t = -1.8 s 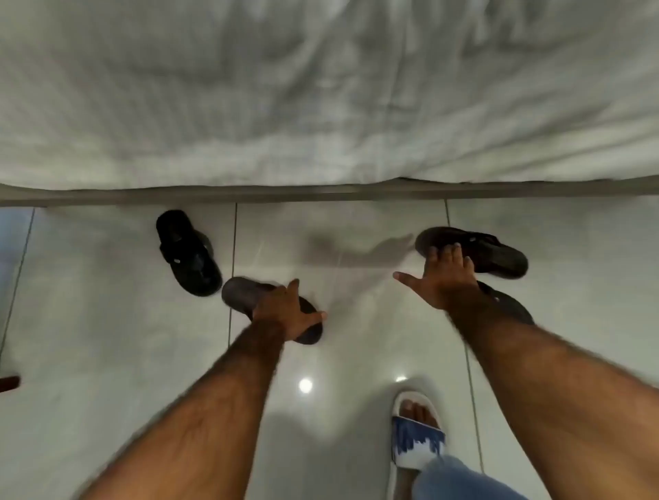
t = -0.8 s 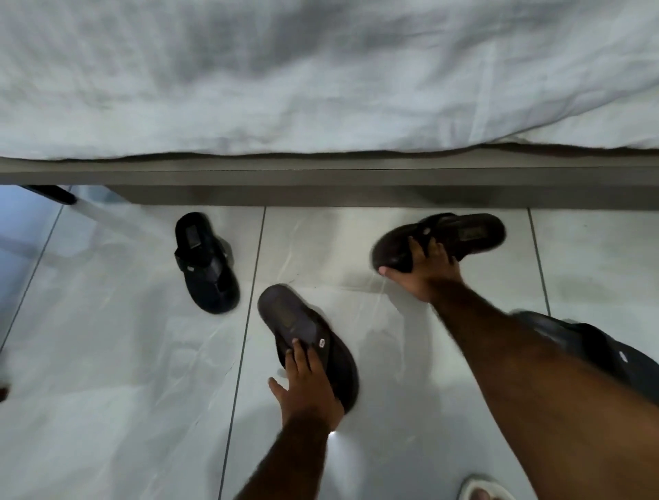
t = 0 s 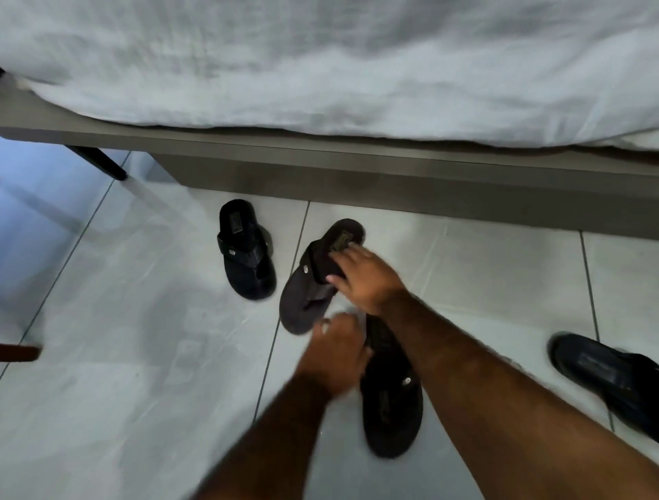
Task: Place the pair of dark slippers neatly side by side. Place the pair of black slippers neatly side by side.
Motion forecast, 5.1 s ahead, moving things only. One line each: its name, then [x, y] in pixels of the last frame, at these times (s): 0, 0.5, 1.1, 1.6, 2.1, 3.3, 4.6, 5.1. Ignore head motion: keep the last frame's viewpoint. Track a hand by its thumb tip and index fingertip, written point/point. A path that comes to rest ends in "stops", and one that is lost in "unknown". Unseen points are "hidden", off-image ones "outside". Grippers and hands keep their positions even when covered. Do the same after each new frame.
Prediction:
dark brown slipper: [390, 379] [378, 368] [339, 334] [345, 340] [356, 337] stops
dark brown slipper: [321, 275] [320, 292] [274, 318] stops
black slipper: [246, 249] [246, 249] [243, 240] [293, 220] [399, 248] [540, 345] [646, 305] [656, 322]
black slipper: [616, 381] [616, 381] [616, 381] [616, 381] [616, 381] [618, 345] outside outside
left hand: [368, 348]/[364, 326] [324, 332]/[320, 299] [274, 264]/[259, 232] [326, 222]/[312, 219] [428, 257]/[415, 244] [541, 385]/[542, 336] [649, 344]/[621, 276] [656, 361]/[628, 289]
right hand: [329, 276]/[333, 250] [358, 371]/[375, 321] [317, 334]/[335, 288] [325, 340]/[337, 293] [495, 322]/[531, 299] [611, 389]/[616, 339] outside outside

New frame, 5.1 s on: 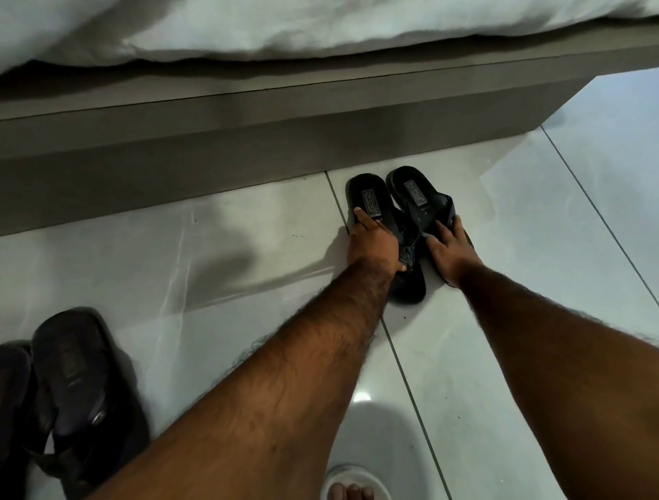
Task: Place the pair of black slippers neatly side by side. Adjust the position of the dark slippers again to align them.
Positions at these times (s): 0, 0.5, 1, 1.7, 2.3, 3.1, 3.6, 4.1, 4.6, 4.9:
dark brown slipper: [88, 404] [88, 404] [88, 404] [87, 416] [5, 387] outside outside outside outside outside
dark brown slipper: [10, 412] [10, 412] [10, 412] [30, 443] outside outside outside outside outside outside
black slipper: [384, 238] [406, 269] [410, 283] [405, 277] stops
black slipper: [428, 220] [444, 247] [464, 264] [454, 265] stops
left hand: [403, 269]/[369, 213] [422, 311]/[393, 244] [402, 300]/[364, 216] outside outside outside outside outside outside outside
right hand: [427, 237]/[435, 220] [448, 268]/[448, 254] [402, 248]/[424, 208] [94, 483]/[58, 402] outside outside outside outside outside outside

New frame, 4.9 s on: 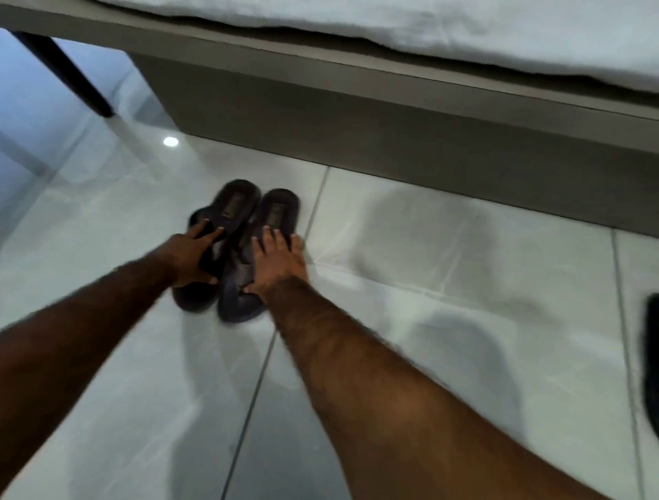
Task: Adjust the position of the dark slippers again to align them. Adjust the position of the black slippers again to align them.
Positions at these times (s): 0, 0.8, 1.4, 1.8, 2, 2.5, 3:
dark brown slipper: [215, 244] [214, 245] [247, 234] [247, 234] [247, 234] hidden hidden
black slipper: [653, 363] [653, 363] [653, 363] [653, 363] [653, 363] outside [658, 356]
left hand: [215, 287]/[219, 224] [217, 287]/[220, 223] [350, 259]/[341, 184] [561, 356]/[562, 288] outside outside outside
right hand: [243, 287]/[258, 233] [246, 287]/[258, 234] [367, 245]/[391, 199] [657, 325]/outside outside outside outside

